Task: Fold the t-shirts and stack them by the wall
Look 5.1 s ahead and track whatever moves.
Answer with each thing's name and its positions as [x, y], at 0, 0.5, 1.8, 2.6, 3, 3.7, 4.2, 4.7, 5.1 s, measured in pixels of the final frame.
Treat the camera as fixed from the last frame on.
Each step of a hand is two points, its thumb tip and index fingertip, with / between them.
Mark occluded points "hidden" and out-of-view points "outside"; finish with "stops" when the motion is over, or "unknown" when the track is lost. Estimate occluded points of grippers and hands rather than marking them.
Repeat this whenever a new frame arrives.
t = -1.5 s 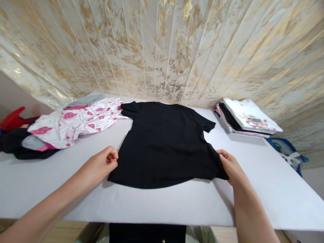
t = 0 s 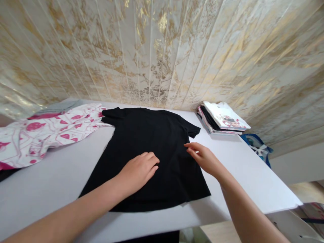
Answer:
black t-shirt: [149, 148] [147, 147] [144, 145] [149, 144] [150, 143] [151, 146] [149, 150] stops
left hand: [156, 167]/[159, 165] [150, 162]/[153, 155] [159, 198]/[166, 181] [166, 183]/[171, 183] [168, 160]/[167, 164] [169, 158]/[168, 162] [129, 146]/[131, 138] [132, 147]/[133, 139] [141, 167]/[145, 167]
right hand: [188, 150]/[183, 147] [166, 133]/[165, 128] [166, 114]/[165, 112] [188, 130]/[188, 124] [192, 133]/[190, 127] [189, 170]/[185, 157] [200, 175]/[198, 161] [196, 177]/[192, 167] [171, 175]/[163, 166]

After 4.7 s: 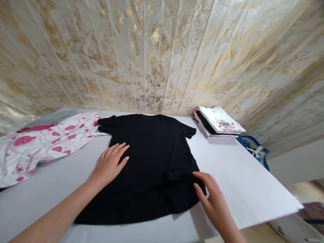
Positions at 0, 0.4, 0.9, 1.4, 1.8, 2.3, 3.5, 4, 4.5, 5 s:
left hand: [128, 157]/[130, 148] [138, 179]/[142, 178] [133, 198]/[139, 192] [112, 198]/[114, 203] [127, 190]/[132, 181] [137, 196]/[143, 186] [155, 205]/[154, 204] [149, 168]/[151, 170] [136, 120]/[135, 117] [138, 120]/[138, 117]
right hand: [195, 186]/[190, 175] [169, 185]/[160, 176] [173, 176]/[167, 173] [180, 182]/[175, 182] [187, 189]/[186, 193] [165, 202]/[156, 197] [160, 124]/[161, 119] [166, 124]/[166, 123] [174, 130]/[174, 126] [174, 127]/[173, 123]

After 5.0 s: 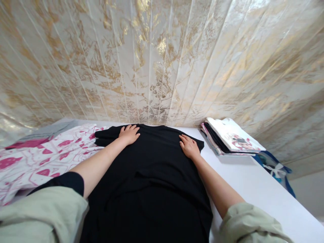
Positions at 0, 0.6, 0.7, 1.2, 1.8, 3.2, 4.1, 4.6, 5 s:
left hand: [141, 133]/[141, 128] [164, 152]/[165, 144] [165, 154]/[166, 145] [175, 197]/[179, 194] [164, 227]/[171, 208] [124, 232]/[134, 226] [125, 224]/[126, 221] [128, 218]/[127, 218] [132, 210]/[140, 209]
right hand: [181, 141]/[179, 136] [185, 140]/[185, 140] [185, 139]/[184, 139] [184, 138]/[182, 137] [184, 139]/[183, 137] [185, 140]/[184, 139] stops

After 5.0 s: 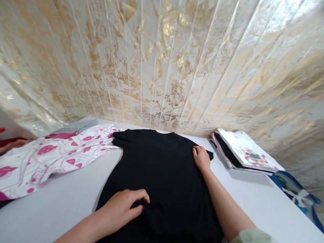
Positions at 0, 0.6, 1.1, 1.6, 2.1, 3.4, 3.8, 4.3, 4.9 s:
black t-shirt: [158, 178] [157, 177] [159, 176] [155, 172] [156, 170] [162, 176] [158, 174] stops
left hand: [140, 208]/[148, 209] [152, 148]/[153, 148] [154, 139]/[153, 134] [154, 139]/[153, 134] [158, 135]/[156, 131] [158, 135]/[154, 130] [165, 138]/[161, 133] unknown
right hand: [194, 149]/[193, 148] [194, 149]/[193, 148] [192, 147]/[191, 146] [171, 138]/[173, 134] [175, 138]/[177, 135] [177, 143]/[181, 137] [178, 143]/[180, 137] [179, 142]/[180, 137] [173, 155]/[174, 146]

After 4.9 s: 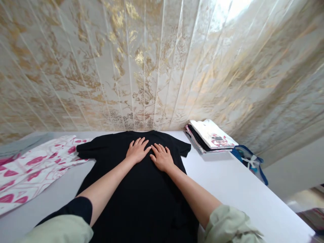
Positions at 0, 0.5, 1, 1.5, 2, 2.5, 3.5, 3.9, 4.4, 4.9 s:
black t-shirt: [138, 178] [137, 183] [136, 187] [139, 190] [136, 192] [141, 191] [135, 195] [138, 197] [139, 191] [137, 197]
left hand: [150, 147]/[148, 141] [143, 159]/[142, 149] [142, 159]/[141, 149] [136, 196]/[136, 190] outside outside/[79, 226] outside outside outside outside
right hand: [151, 155]/[151, 146] [152, 155]/[152, 147] [182, 181]/[177, 176] [194, 222]/[182, 209] [206, 222]/[192, 204] [212, 220]/[200, 204] [209, 226]/[203, 215] [215, 228]/[209, 214] [213, 229]/[204, 216] [213, 225]/[211, 230]

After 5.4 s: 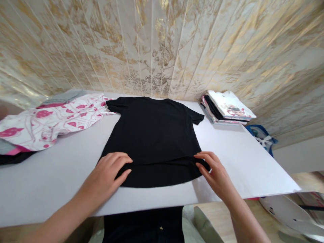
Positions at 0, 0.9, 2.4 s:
left hand: [128, 167]/[130, 162] [135, 181]/[137, 179] [149, 181]/[152, 180]
right hand: [200, 162]/[195, 157] [189, 177]/[184, 177] [174, 181]/[170, 180]

